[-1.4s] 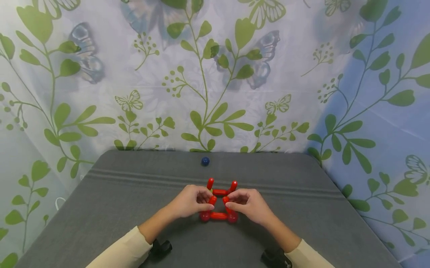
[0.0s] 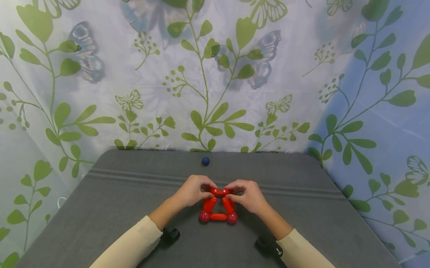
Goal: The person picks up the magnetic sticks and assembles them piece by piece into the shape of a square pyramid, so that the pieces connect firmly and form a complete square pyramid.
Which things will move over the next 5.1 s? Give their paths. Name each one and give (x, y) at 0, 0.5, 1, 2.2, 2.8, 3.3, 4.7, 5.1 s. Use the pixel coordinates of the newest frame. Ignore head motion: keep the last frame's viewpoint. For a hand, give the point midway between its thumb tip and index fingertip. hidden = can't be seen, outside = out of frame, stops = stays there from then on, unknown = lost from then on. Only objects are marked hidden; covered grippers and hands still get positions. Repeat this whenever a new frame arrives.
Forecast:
blue magnetic ball: (206, 161) (206, 161) (206, 161) (206, 162) (206, 166) (207, 168) (220, 189) (221, 192)
left hand: (218, 194) (214, 190) (207, 168) (210, 162) (210, 166) (212, 169) (224, 192) (225, 195)
right hand: (228, 194) (234, 196) (235, 207) (236, 219) stops

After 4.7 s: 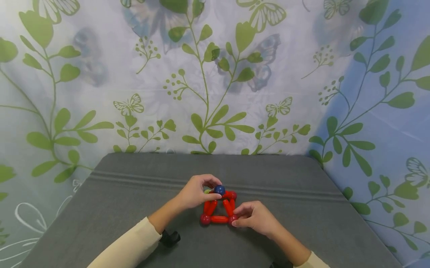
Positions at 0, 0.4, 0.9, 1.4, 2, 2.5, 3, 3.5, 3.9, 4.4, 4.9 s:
left hand: (224, 193) (225, 197) (225, 197) (217, 208) (216, 195) (218, 198) (219, 198) (218, 197) (219, 198) (208, 208) (208, 213)
right hand: (236, 222) (236, 221) (236, 221) (231, 209) (232, 198) (229, 199) (227, 198) (228, 199) (228, 198) (237, 213) (235, 215)

